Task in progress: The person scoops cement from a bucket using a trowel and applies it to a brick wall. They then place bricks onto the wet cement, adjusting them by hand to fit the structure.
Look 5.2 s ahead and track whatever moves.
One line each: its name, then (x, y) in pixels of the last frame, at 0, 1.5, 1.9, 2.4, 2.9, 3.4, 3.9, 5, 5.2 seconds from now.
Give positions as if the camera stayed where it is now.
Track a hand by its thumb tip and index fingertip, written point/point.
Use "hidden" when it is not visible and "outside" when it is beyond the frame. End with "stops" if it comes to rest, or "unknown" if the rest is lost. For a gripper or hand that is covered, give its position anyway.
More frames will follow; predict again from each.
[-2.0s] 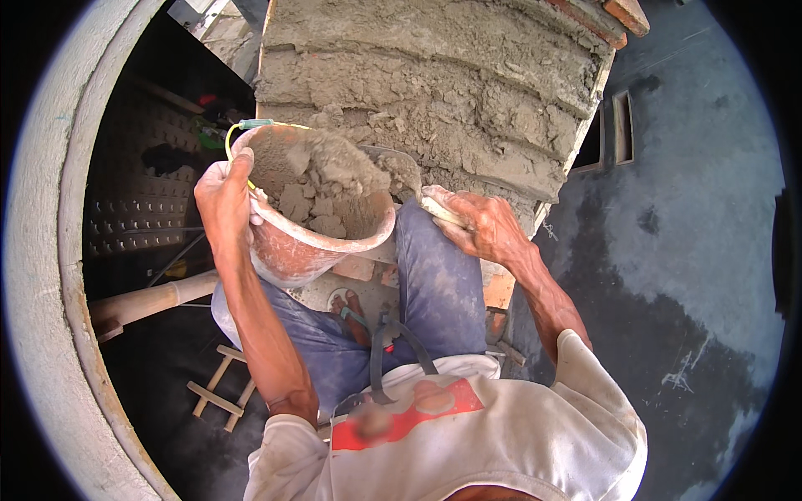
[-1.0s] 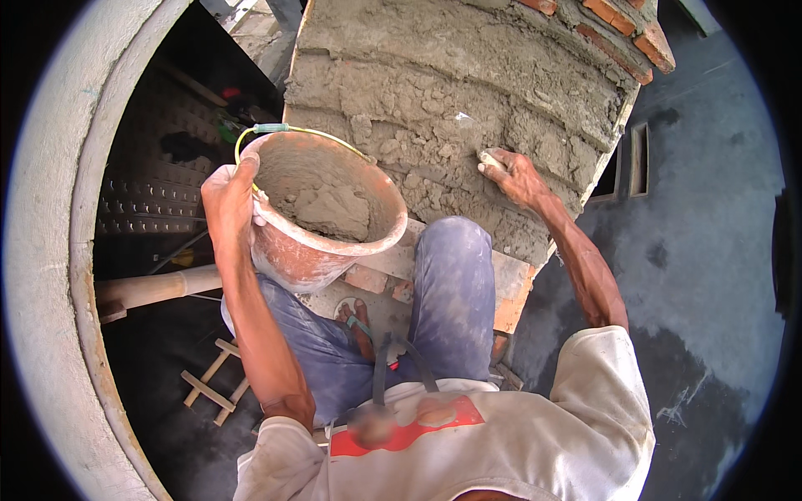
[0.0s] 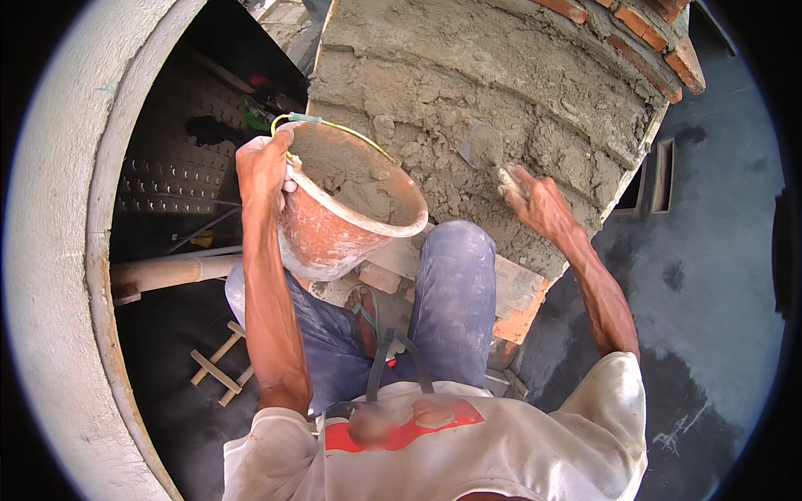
metal trowel with wooden handle: (489, 158) (444, 138) (460, 159) (455, 142) (409, 140) (396, 109) (393, 114) (549, 225) (547, 220)
right hand: (509, 195)/(514, 173) (464, 163)/(473, 146) (483, 198)/(487, 171) (458, 162)/(459, 143) (444, 160)/(439, 133) (413, 126)/(416, 107) (412, 131)/(409, 112) (541, 252)/(553, 245) (544, 238)/(557, 228)

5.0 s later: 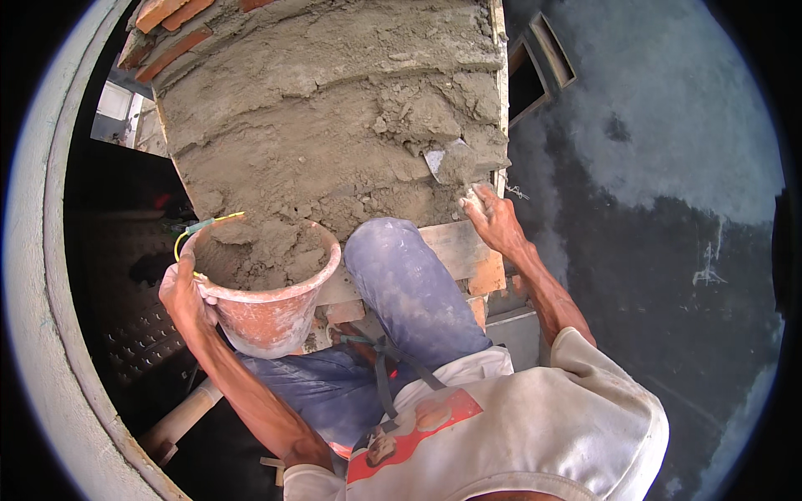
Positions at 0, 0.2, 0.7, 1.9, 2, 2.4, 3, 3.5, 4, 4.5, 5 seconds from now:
metal trowel with wooden handle: (459, 173) (453, 170) (455, 177) (426, 172) (372, 202) (487, 202) (327, 224) (556, 186) (570, 143) (527, 69) (519, 55)
right hand: (465, 202)/(476, 186) (459, 189)/(468, 170) (470, 218)/(468, 210) (442, 209)/(449, 189) (412, 232)/(411, 205) (501, 233)/(504, 218) (379, 230)/(371, 208) (567, 215)/(577, 212) (591, 169)/(600, 161) (565, 61)/(576, 61) (550, 58)/(556, 54)

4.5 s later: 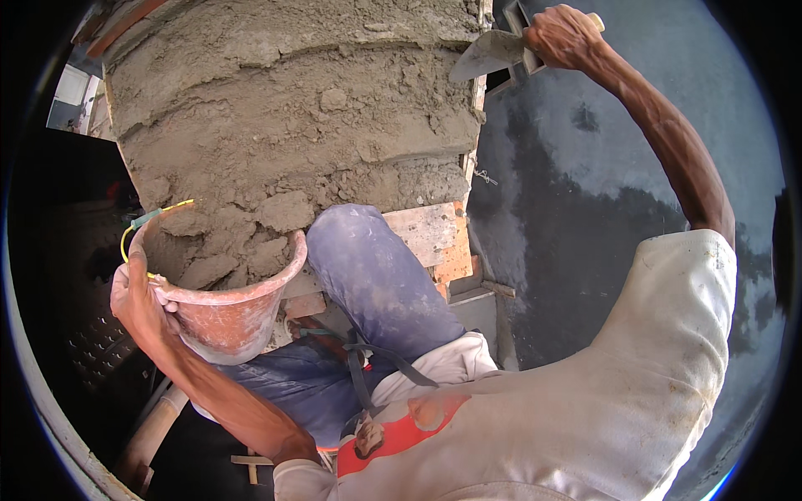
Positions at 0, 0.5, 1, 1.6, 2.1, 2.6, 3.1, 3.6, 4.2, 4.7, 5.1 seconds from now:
metal trowel with wooden handle: (505, 49) (498, 34) (478, 60) (471, 70) (458, 68) (471, 60) (475, 98) (393, 115) (396, 107) (309, 116) (446, 123)
left hand: (131, 247)/(141, 271) (129, 250)/(140, 276) (132, 247)/(143, 266) (137, 239)/(149, 260) (136, 241)/(148, 261) (137, 241)/(149, 261) (137, 242)/(148, 264) (135, 247)/(145, 261) (138, 244)/(149, 263) (137, 255)/(145, 267) (146, 243)/(153, 255)
right hand: (547, 45)/(559, 46) (530, 40)/(537, 37) (512, 48)/(519, 50) (505, 58)/(510, 58) (496, 49)/(502, 48) (503, 53)/(509, 51) (512, 108)/(518, 106) (415, 169)/(424, 141) (414, 162)/(420, 139) (339, 181)/(349, 154) (460, 166)/(464, 136)

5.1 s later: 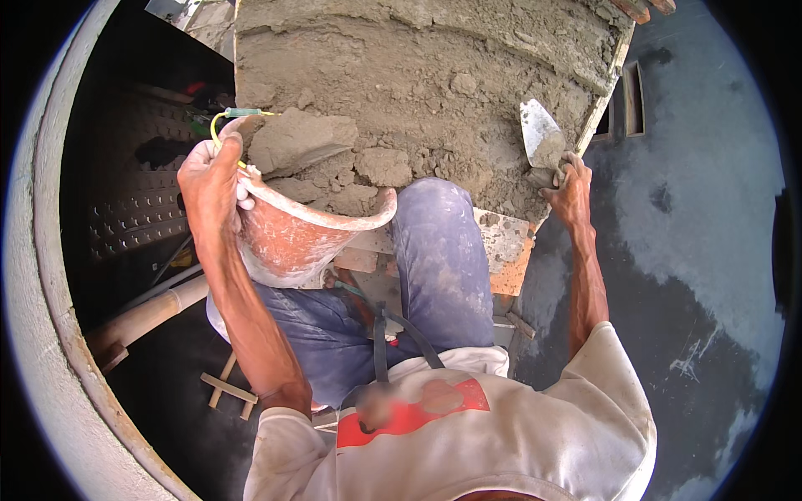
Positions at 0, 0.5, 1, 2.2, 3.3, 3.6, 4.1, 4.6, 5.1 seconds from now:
orange plastic bucket with yellow wire handle: (305, 203) (268, 232) (260, 240) (261, 251) (261, 251) (259, 250) (252, 248) stops
metal trowel with wooden handle: (548, 149) (372, 86) (277, 121) (276, 300) (278, 298) (276, 298) (271, 295) (261, 308) (350, 144)
left hand: (236, 132)/(237, 148) (183, 233)/(189, 233) (172, 264)/(182, 256) (169, 264)/(174, 263) (172, 262)/(181, 258) (168, 265)/(174, 259) stops
right hand: (545, 193)/(559, 167) (366, 150)/(384, 119) (303, 183)/(330, 156) (387, 199)/(354, 213) (345, 155)/(324, 151) (268, 189)/(248, 159) (296, 298)/(305, 280) (317, 322)/(311, 311) (445, 214)/(420, 159)

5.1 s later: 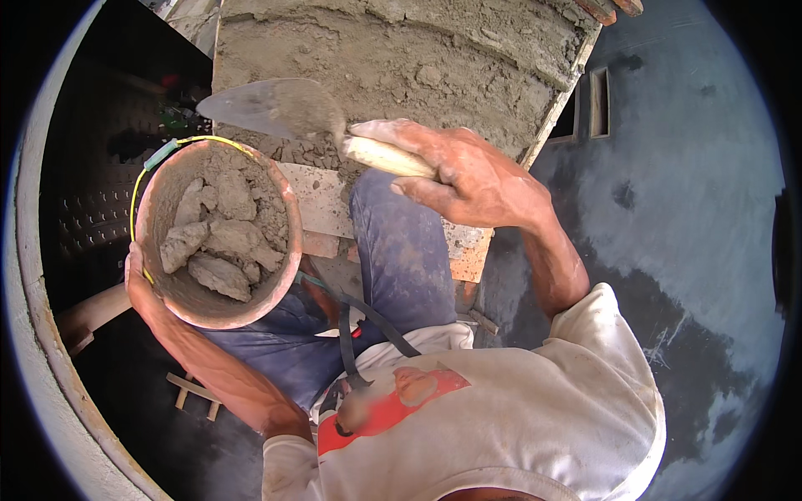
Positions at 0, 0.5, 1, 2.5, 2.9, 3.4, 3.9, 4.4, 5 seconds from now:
metal trowel with wooden handle: (320, 121) (468, 147) (441, 153) (331, 104) (387, 117) (283, 124) (293, 95) (353, 98) (359, 107)
right hand: (406, 188)/(384, 137) (493, 172)/(490, 162) (466, 162)/(459, 154) (389, 130)/(385, 110) (423, 137)/(426, 127) (299, 126)/(300, 117) (325, 103)/(327, 100) (387, 118)/(389, 105) (238, 133)/(218, 117)

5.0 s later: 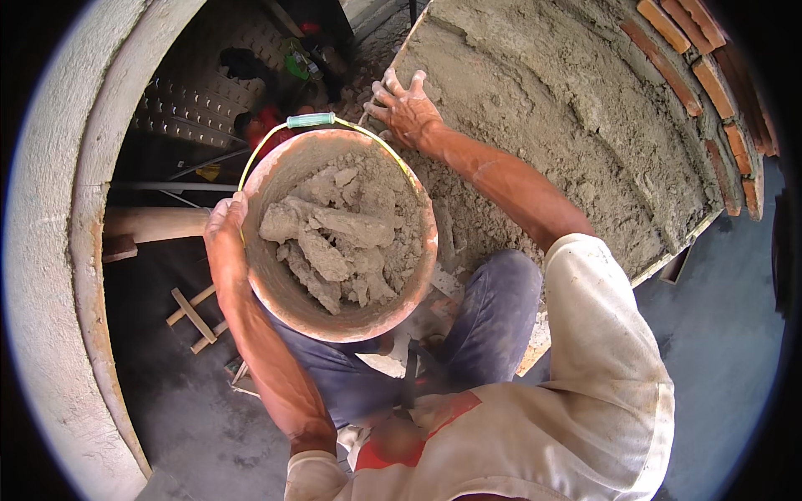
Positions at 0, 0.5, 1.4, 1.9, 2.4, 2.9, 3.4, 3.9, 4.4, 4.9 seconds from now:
orange plastic bucket with yellow wire handle: (338, 234) (344, 229) (334, 227) (317, 224) (330, 226) (295, 294) (247, 292) (228, 165) (242, 136) (260, 127)
left hand: (237, 194)/(242, 195) (245, 181)/(258, 187) (241, 187)/(249, 199) (232, 188)/(237, 184) (242, 186)/(242, 173) (290, 238)/(294, 224) (170, 193)/(184, 207) (165, 97)/(172, 110) (179, 80)/(162, 85) (222, 97)/(221, 109)
right hand: (384, 133)/(371, 105) (410, 130)/(420, 90) (465, 238)/(432, 224) (292, 260)/(282, 213) (399, 214)/(388, 156) (522, 197)/(534, 162) (521, 205)/(530, 169) (517, 212)/(525, 176) (521, 214)/(529, 178) (527, 218)/(539, 185)

